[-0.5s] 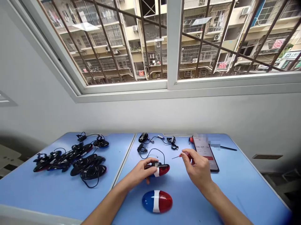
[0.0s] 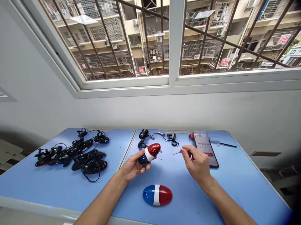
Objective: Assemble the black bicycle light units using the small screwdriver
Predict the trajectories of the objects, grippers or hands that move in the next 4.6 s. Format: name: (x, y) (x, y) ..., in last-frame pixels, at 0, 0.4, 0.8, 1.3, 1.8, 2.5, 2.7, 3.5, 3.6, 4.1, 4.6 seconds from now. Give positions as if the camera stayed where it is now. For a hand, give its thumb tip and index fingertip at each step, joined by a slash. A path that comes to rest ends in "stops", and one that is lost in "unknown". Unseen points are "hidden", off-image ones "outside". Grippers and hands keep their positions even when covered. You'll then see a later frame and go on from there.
small red-handled screwdriver: (181, 152) (180, 152) (177, 151) (177, 156) (178, 161) (177, 161) (176, 161) (178, 160) (178, 160) (178, 160) (186, 157)
black oval bicycle light with cable: (150, 154) (161, 169) (166, 172) (164, 172) (166, 182) stops
red, white and blue oval light shell: (158, 195) (158, 195) (158, 195) (158, 195) (159, 196) (159, 142) (159, 145) (157, 145) stops
small black mounting clamp: (175, 144) (175, 144) (175, 144) (175, 144) (175, 144) (175, 144) (175, 144) (176, 144) (176, 144) (177, 145) (154, 157)
left hand: (147, 149)/(153, 154) (162, 172)/(163, 163) (164, 181)/(169, 164) (162, 176)/(165, 165) (166, 202)/(164, 190) (160, 146)/(162, 140) (160, 149)/(161, 143) (171, 161)/(170, 153) (176, 150)/(176, 149) (175, 149)/(176, 146) (157, 155)/(159, 152)
right hand: (184, 150)/(183, 149) (184, 151)/(182, 151) (179, 154)/(180, 152) (181, 158)/(180, 156) (182, 163)/(178, 161) stops

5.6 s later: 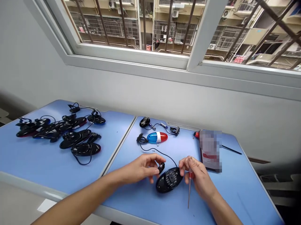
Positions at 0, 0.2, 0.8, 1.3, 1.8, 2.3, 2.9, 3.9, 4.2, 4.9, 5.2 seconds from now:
black oval bicycle light with cable: (169, 180) (169, 180) (164, 178) (165, 178) (164, 179) (163, 180) (163, 181) (161, 177) stops
small black mounting clamp: (161, 167) (158, 167) (158, 165) (158, 161) (158, 163) (159, 165) stops
left hand: (162, 172)/(166, 165) (158, 164)/(163, 163) (158, 161)/(164, 160) (160, 164)/(158, 162) (156, 167)/(157, 166) (151, 152)/(154, 150) (153, 147)/(156, 146) (153, 151)/(153, 151) (152, 151)/(153, 150) (158, 181)/(159, 180) (157, 178)/(159, 169)
right hand: (188, 157)/(181, 167) (186, 156)/(183, 168) (173, 179)/(172, 172) (173, 181)/(174, 174) (173, 181)/(174, 175) (177, 174)/(175, 173) (180, 171)/(173, 160) (177, 177)/(171, 166) (178, 176)/(173, 165) (166, 178)/(159, 178) (168, 174)/(164, 176)

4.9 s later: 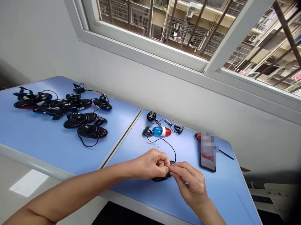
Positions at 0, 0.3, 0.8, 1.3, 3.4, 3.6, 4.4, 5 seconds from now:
small red-handled screwdriver: hidden hidden hidden hidden hidden hidden (202, 164) (174, 160)
black oval bicycle light with cable: (163, 174) (163, 171) (164, 171) (162, 174) hidden (168, 170) (168, 169) (167, 173)
left hand: (166, 173)/(166, 172) (163, 170)/(165, 162) (160, 178)/(160, 170) (158, 178)/(166, 169) unknown
right hand: (174, 171)/(169, 169) (175, 168)/(171, 169) (174, 171)/(168, 171) (175, 178)/(168, 177) unknown

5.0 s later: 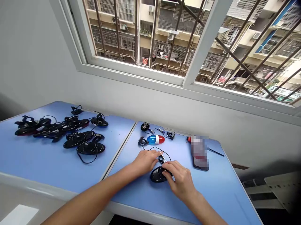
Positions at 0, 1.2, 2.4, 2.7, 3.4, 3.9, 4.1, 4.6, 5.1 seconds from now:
small red-handled screwdriver: (166, 162) (178, 155) (175, 159) (173, 160) (171, 160) (168, 160) (169, 164) (170, 163) (173, 163)
left hand: (157, 159)/(163, 154) (163, 161)/(162, 162) (167, 163)/(164, 168) (168, 165)/(165, 169) (166, 164)/(166, 168) (167, 162)/(165, 159) (167, 163)/(165, 157) (168, 164)/(163, 154) (167, 162)/(163, 163)
right hand: (166, 169)/(163, 168) (173, 162)/(171, 159) (170, 164)/(169, 163) (170, 165)/(168, 163) (171, 166)/(167, 164) (169, 166)/(163, 164) (169, 167)/(165, 167) (168, 167)/(165, 164) (169, 166)/(168, 161)

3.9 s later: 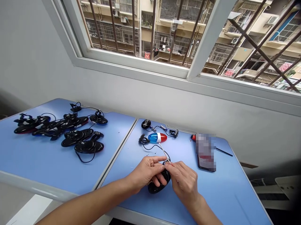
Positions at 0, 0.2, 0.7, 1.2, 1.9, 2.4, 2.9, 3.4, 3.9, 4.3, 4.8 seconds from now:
small red-handled screwdriver: (170, 162) (172, 166) (173, 166) (175, 166) (175, 166) (175, 166) (174, 168) (179, 159) (171, 173) stops
small black mounting clamp: (166, 164) (166, 165) (167, 165) (168, 163) (167, 167) (168, 164) (168, 166) (164, 163) (162, 173) (162, 169) (161, 168)
left hand: (169, 165)/(167, 159) (169, 165)/(167, 157) (170, 167)/(166, 154) (169, 165)/(165, 164) (168, 167)/(162, 172) (169, 168)/(166, 171) (170, 168)/(167, 170) (163, 166)/(164, 164) (160, 176)/(162, 174) (160, 171)/(161, 169) (161, 171)/(161, 168)
right hand: (171, 168)/(165, 166) (171, 170)/(167, 170) (170, 170)/(167, 167) (171, 169)/(169, 165) (170, 172)/(168, 171) (171, 171)/(170, 167) (171, 173)/(169, 172) (178, 172)/(174, 162) (165, 185)/(164, 171) (164, 182)/(164, 170) (164, 182)/(164, 168)

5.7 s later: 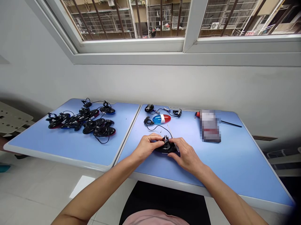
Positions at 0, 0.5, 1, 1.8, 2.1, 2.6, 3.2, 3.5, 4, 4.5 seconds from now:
small red-handled screwdriver: (176, 146) (176, 146) (189, 147) (179, 142) (180, 141) (177, 135) (172, 134) (171, 134) (171, 136) (173, 130)
left hand: (165, 143)/(165, 141) (165, 142)/(166, 140) (166, 144)/(166, 142) (166, 144)/(166, 142) (166, 144)/(167, 142) (165, 144)/(167, 142) (164, 143)/(166, 141) (164, 146)/(165, 143) (166, 151)/(168, 142) (167, 149)/(170, 140)
right hand: (171, 153)/(168, 142) (171, 152)/(168, 141) (196, 147)/(187, 145) (179, 141)/(175, 143) (180, 140)/(177, 145) (175, 134)/(174, 138) (172, 135)/(170, 137) (174, 137)/(170, 140) (176, 136)/(171, 141) (172, 129)/(173, 134)

